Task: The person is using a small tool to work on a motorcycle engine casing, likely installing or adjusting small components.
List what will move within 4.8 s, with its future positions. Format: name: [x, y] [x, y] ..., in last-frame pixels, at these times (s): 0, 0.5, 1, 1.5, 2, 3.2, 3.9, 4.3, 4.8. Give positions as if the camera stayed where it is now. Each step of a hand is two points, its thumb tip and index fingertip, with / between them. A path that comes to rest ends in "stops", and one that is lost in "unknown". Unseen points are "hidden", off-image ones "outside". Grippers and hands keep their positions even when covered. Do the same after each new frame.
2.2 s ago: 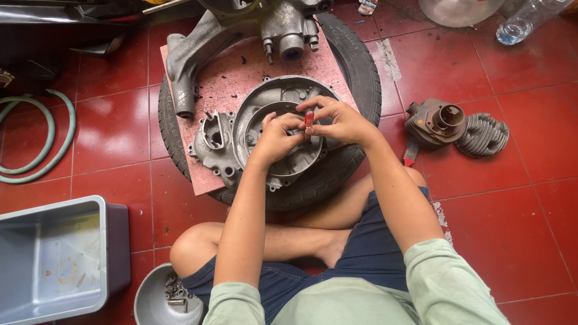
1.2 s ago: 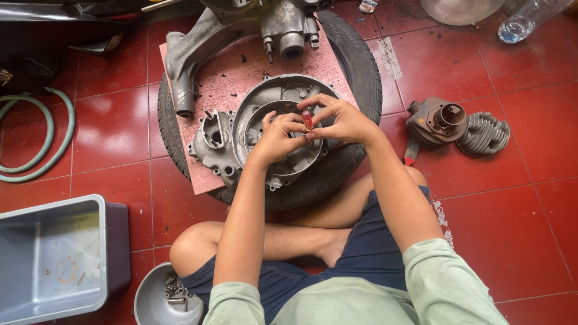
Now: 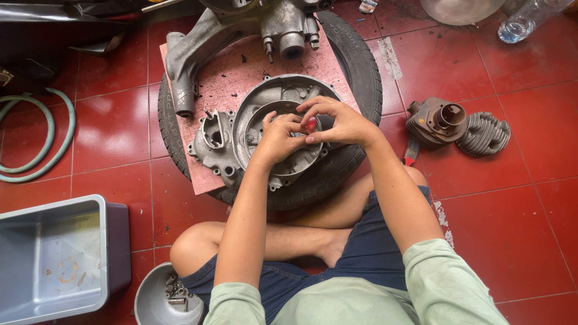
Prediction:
small red-handled screwdriver: [311, 125] [313, 123] [312, 122] [308, 123] [299, 114] [298, 114] [299, 114] [297, 114] [300, 120]
left hand: [314, 140]/[312, 135] [314, 137]/[310, 133] [314, 138]/[310, 133] [309, 135]/[309, 132] [301, 131]/[302, 126] [297, 131]/[299, 124] [302, 129]/[302, 123] stops
right hand: [307, 144]/[305, 127] [306, 139]/[304, 123] [306, 135]/[306, 123] [304, 136]/[309, 124] [295, 127]/[300, 115] [295, 124]/[298, 116] [294, 129]/[299, 116] [293, 128]/[301, 118] [294, 134]/[299, 119]

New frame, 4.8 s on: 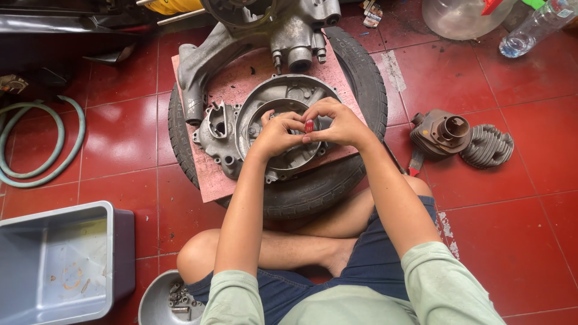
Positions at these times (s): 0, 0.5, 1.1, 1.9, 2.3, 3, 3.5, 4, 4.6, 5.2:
small red-handled screwdriver: [309, 127] [305, 125] [307, 123] [311, 123] [312, 121] [311, 120] [311, 117] [328, 122] [325, 126] [325, 133]
left hand: [311, 140]/[310, 133] [313, 138]/[308, 132] [310, 137]/[307, 134] [311, 137]/[309, 132] [311, 135]/[309, 131] [312, 137]/[312, 131] [315, 137]/[313, 130] [311, 137]/[314, 129] [321, 148]/[323, 138] [323, 147]/[323, 140]
right hand: [304, 141]/[309, 126] [304, 138]/[308, 128] [305, 138]/[307, 119] [306, 136]/[311, 125] [305, 134]/[313, 123] [306, 131]/[317, 128] [308, 128]/[313, 120] [323, 134]/[327, 124] [323, 138]/[325, 128] [319, 149]/[324, 141]

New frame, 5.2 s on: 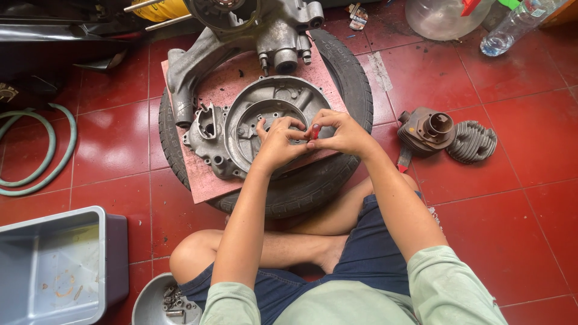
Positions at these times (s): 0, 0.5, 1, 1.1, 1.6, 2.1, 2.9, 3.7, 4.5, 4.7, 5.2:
right hand: [307, 147]/[313, 139] [307, 145]/[310, 136] [305, 144]/[304, 129] [303, 143]/[309, 132] [303, 144]/[307, 132] [306, 141]/[307, 131] [304, 143]/[309, 130] [309, 139]/[303, 134] [299, 136]/[302, 127] [305, 140]/[301, 127] [301, 136]/[296, 129]

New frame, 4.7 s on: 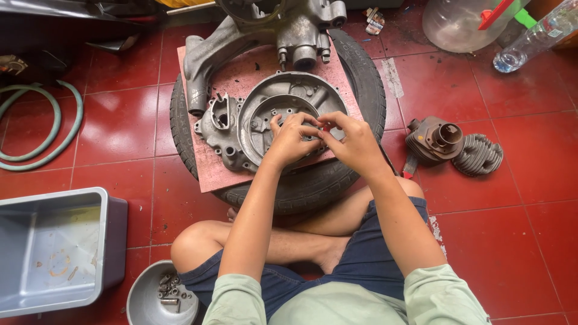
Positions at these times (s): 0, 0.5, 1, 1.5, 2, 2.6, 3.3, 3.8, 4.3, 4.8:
small red-handled screwdriver: [325, 127] [321, 127] [321, 127] [321, 125] [322, 127] [320, 134] [323, 126] [324, 123] [279, 155] [278, 159]
left hand: [323, 143]/[322, 139] [323, 142]/[322, 138] [302, 146]/[303, 130] [281, 174]/[264, 155] [275, 174]/[267, 155] [267, 171]/[268, 155] [271, 170]/[270, 153] [286, 174]/[267, 153] stops
right hand: [321, 135]/[318, 122] [317, 131]/[314, 124] [315, 131]/[316, 123] [316, 130]/[317, 119] [319, 129]/[317, 124] [313, 133]/[316, 130] [319, 129]/[327, 124] [321, 124]/[321, 116] [278, 156]/[274, 151] [274, 160]/[272, 157]

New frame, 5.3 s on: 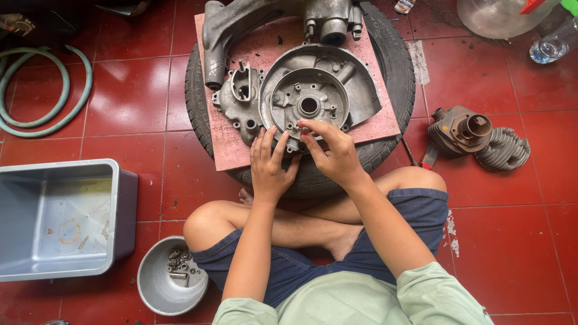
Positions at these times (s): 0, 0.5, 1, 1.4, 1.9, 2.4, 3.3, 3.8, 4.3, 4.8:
left hand: [300, 155]/[287, 132] [297, 153]/[279, 131] [292, 150]/[279, 132] [294, 150]/[279, 132] [290, 150]/[280, 131] [285, 150]/[278, 131] [281, 148]/[278, 142] stops
right hand: [302, 134]/[298, 122] [306, 130]/[304, 121] [301, 132]/[299, 129] [304, 128]/[299, 126] [295, 136]/[312, 131] [304, 135]/[293, 126] [298, 135]/[306, 126] [297, 137]/[311, 130] [306, 134]/[306, 123] [308, 132]/[304, 124]

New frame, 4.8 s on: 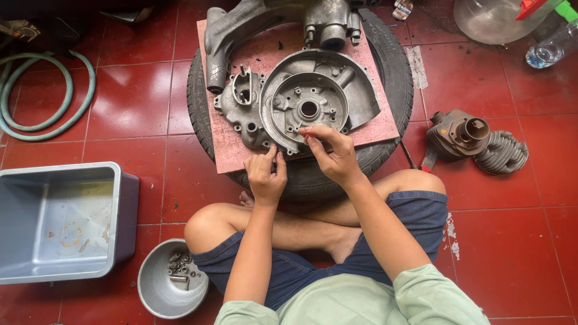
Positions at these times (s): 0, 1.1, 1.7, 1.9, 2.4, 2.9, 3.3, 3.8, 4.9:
small red-handled screwdriver: [305, 136] [300, 140] [303, 133] [304, 135] [306, 121] [257, 130] [266, 132] stops
left hand: [279, 152]/[276, 145] [280, 152]/[277, 146] [281, 153]/[278, 146] [280, 153]/[277, 146] [278, 152]/[277, 144] [281, 148]/[262, 137] [273, 144]/[270, 135] [272, 141]/[268, 135] [274, 142]/[274, 137]
right hand: [306, 136]/[302, 128] [296, 138]/[298, 135] [297, 134]/[296, 126] [305, 135]/[299, 126] [303, 122]/[302, 112] [256, 130]/[250, 125] [259, 136]/[255, 117] [261, 136]/[255, 117] [261, 139]/[258, 123]

